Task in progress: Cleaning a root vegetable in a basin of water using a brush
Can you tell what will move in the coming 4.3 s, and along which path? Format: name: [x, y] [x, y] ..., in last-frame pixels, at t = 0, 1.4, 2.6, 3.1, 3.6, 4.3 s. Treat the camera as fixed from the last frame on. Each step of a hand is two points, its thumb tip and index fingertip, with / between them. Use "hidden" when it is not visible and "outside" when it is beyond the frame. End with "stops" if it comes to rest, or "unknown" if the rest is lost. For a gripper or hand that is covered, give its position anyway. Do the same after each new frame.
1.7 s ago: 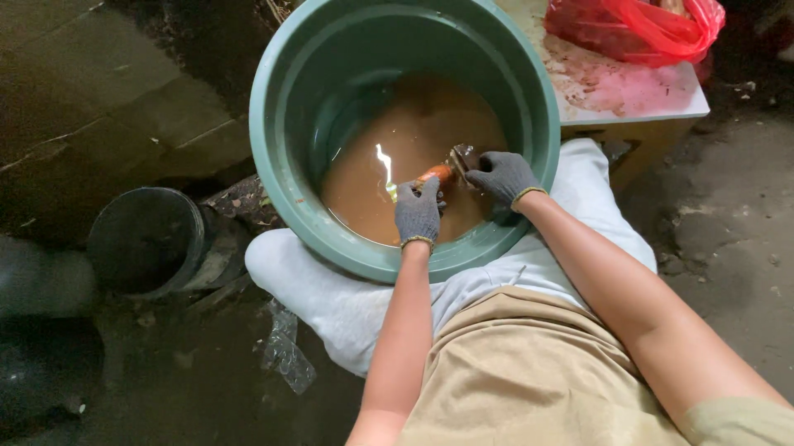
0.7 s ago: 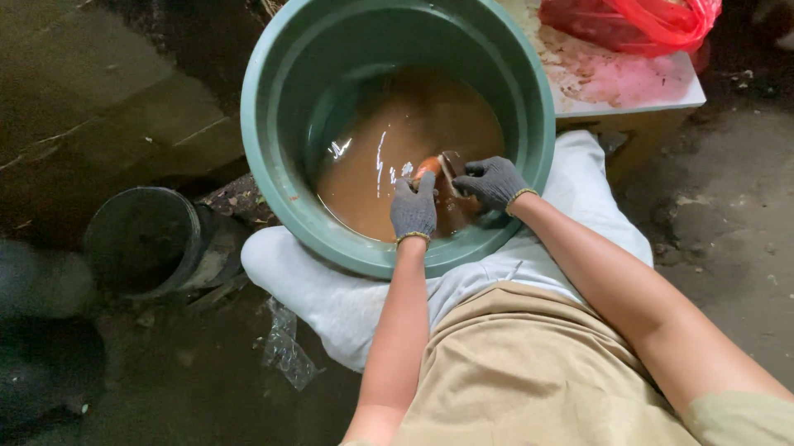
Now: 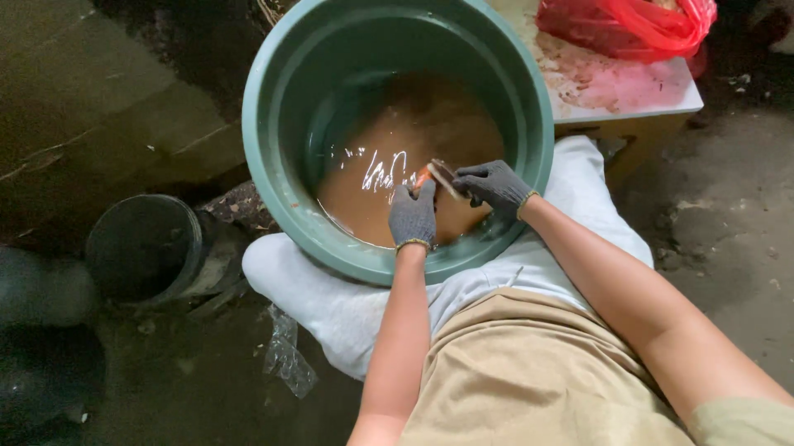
reddish-orange root vegetable: [422, 181] [426, 186] [436, 186] [433, 198] [431, 204] [425, 199]
small scrub brush: [447, 178] [449, 181] [465, 163] [446, 188] [447, 186] [444, 194]
left hand: [432, 180]/[419, 194] [433, 187]/[420, 182] [432, 195]/[418, 189] [439, 205]/[427, 194] stops
right hand: [459, 183]/[454, 184] [460, 185]/[458, 172] [462, 180]/[486, 175] [456, 193]/[463, 194] [455, 204]/[465, 202] [453, 206]/[465, 210]

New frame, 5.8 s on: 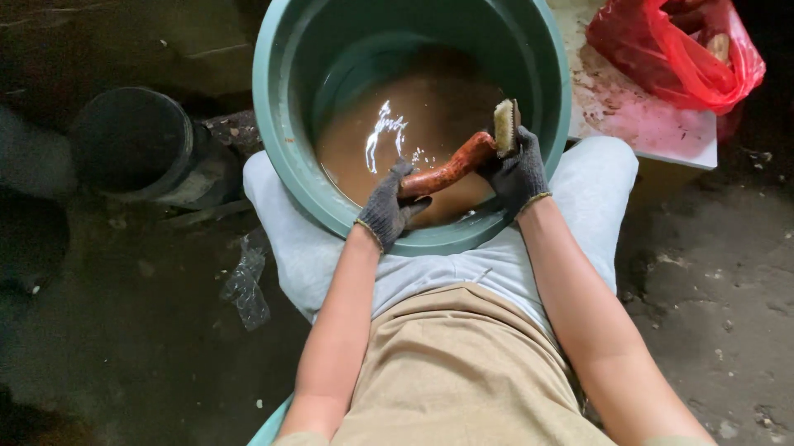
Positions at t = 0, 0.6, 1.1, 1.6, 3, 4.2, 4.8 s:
reddish-orange root vegetable: [452, 170] [449, 172] [448, 178] [451, 158] [391, 157] [405, 169] [408, 171]
small scrub brush: [506, 128] [509, 121] [507, 128] [504, 132] [422, 183] [424, 197] [423, 204]
left hand: [405, 162]/[410, 168] [404, 156]/[430, 180] [417, 166]/[430, 192] [396, 174]/[417, 164] [382, 175]/[393, 173] [398, 167]/[417, 171] [421, 175]/[421, 168]
right hand: [519, 125]/[499, 125] [527, 122]/[500, 123] [524, 126]/[500, 125] [467, 164]/[484, 144] [432, 187]/[429, 169] [435, 204]/[426, 182] [434, 215]/[426, 189]

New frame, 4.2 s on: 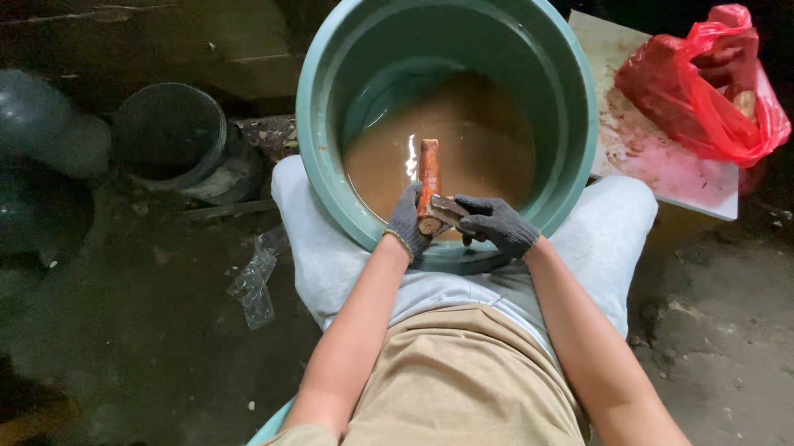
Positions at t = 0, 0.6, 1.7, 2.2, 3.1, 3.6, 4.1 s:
reddish-orange root vegetable: [429, 183] [433, 186] [427, 183] [438, 197] [452, 199] [444, 198] [445, 185]
small scrub brush: [449, 212] [447, 218] [472, 173] [450, 189] [476, 165] [449, 196] [474, 159]
left hand: [423, 180]/[440, 187] [446, 191]/[445, 184] [417, 182]/[430, 185] [438, 197]/[444, 200] [448, 205]/[458, 214] [451, 186]/[452, 186] [456, 203]/[442, 179]
right hand: [459, 219]/[452, 197] [457, 230]/[451, 204] [473, 188]/[485, 184] [452, 212]/[459, 181] [478, 188]/[492, 164] [451, 220]/[461, 189] [472, 182]/[491, 154]

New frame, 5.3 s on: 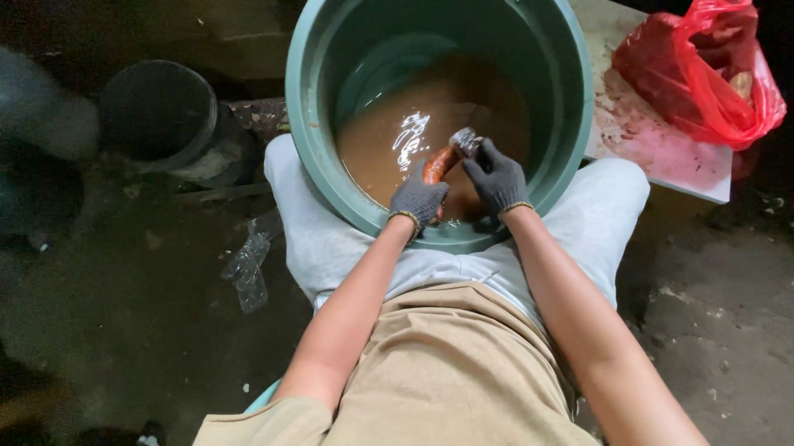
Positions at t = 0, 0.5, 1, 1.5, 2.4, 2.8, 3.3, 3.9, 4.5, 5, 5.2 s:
small scrub brush: [465, 144] [435, 177] [452, 157] [464, 146] [452, 161] [452, 157] [439, 164] [461, 147] [501, 139] [462, 169] [481, 143]
left hand: [453, 192]/[433, 165] [448, 196]/[428, 173] [441, 190]/[420, 168] [450, 192]/[428, 170] [440, 192]/[415, 164] [437, 190]/[423, 172] [432, 199]/[435, 193] [432, 173]/[436, 178] [401, 151]/[439, 173] [403, 139]/[441, 150] [426, 168]/[443, 178]
right hand: [463, 165]/[482, 141] [434, 200]/[442, 173] [451, 179]/[465, 152] [459, 163]/[475, 147] [457, 177]/[468, 158] [452, 181]/[467, 153] [440, 188]/[452, 158] [458, 168]/[479, 142] [497, 132]/[488, 143] [463, 179]/[475, 174] [485, 154]/[491, 150]

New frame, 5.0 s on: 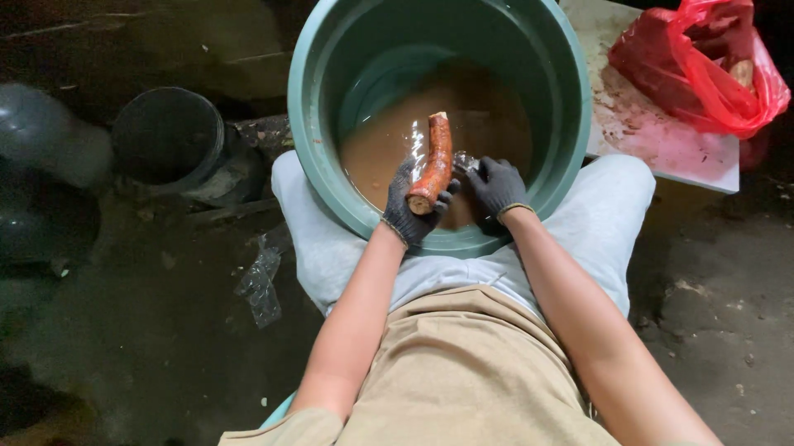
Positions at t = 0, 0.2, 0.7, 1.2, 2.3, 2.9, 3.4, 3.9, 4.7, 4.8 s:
reddish-orange root vegetable: [437, 162] [443, 166] [441, 177] [441, 177] [450, 180] [429, 172] [434, 173] [444, 172] [415, 171] [415, 171]
small scrub brush: [466, 165] [484, 138] [451, 167] [451, 178] [469, 141] [448, 177] [449, 171] [459, 163] stops
left hand: [406, 137]/[445, 146] [430, 165]/[448, 174] [438, 168]/[451, 177] [428, 161]/[452, 186] [433, 164]/[443, 153] [407, 156]/[440, 169] [417, 157]/[442, 179] [421, 162]/[445, 171] [403, 159]/[432, 184] [407, 159]/[434, 185]
right hand: [468, 174]/[480, 169] [489, 149]/[495, 144] [459, 176]/[464, 158] [459, 188]/[458, 170] [473, 158]/[483, 143] [453, 186]/[453, 174] [456, 183]/[462, 165] [467, 173]/[472, 157] [474, 169]/[479, 159] [474, 171]/[477, 159]

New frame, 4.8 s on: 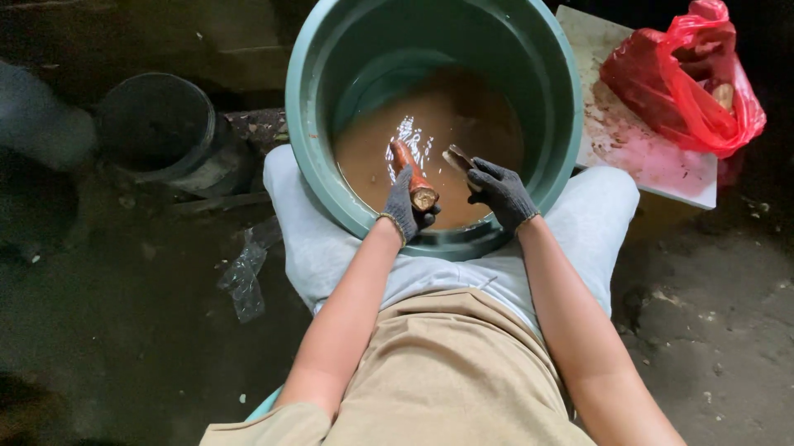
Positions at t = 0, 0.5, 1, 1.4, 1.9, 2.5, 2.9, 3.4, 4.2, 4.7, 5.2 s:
reddish-orange root vegetable: [411, 173] [417, 177] [420, 174] [423, 177] [432, 179] [434, 179] [450, 176] [402, 166] [456, 136] [443, 135] [426, 136]
small scrub brush: [459, 162] [447, 189] [453, 176] [447, 180] [447, 188] [448, 184] [493, 140] [454, 180] [505, 117] [502, 88] [491, 97]
left hand: [403, 161]/[429, 188] [415, 163]/[432, 182] [417, 163]/[433, 184] [422, 159]/[435, 182] [402, 174]/[434, 149] [400, 159]/[436, 167] [430, 172]/[445, 175] [402, 155]/[405, 178] [453, 158]/[439, 139] [435, 151]/[430, 128] [425, 146]/[411, 129]
right hand: [470, 175]/[473, 164] [450, 200]/[448, 182] [464, 188]/[461, 168] [453, 196]/[460, 177] [458, 195]/[460, 179] [455, 193]/[457, 179] [487, 156]/[508, 142] [464, 193]/[470, 173] [500, 132]/[520, 122] [505, 103]/[521, 93] [494, 107]/[505, 109]

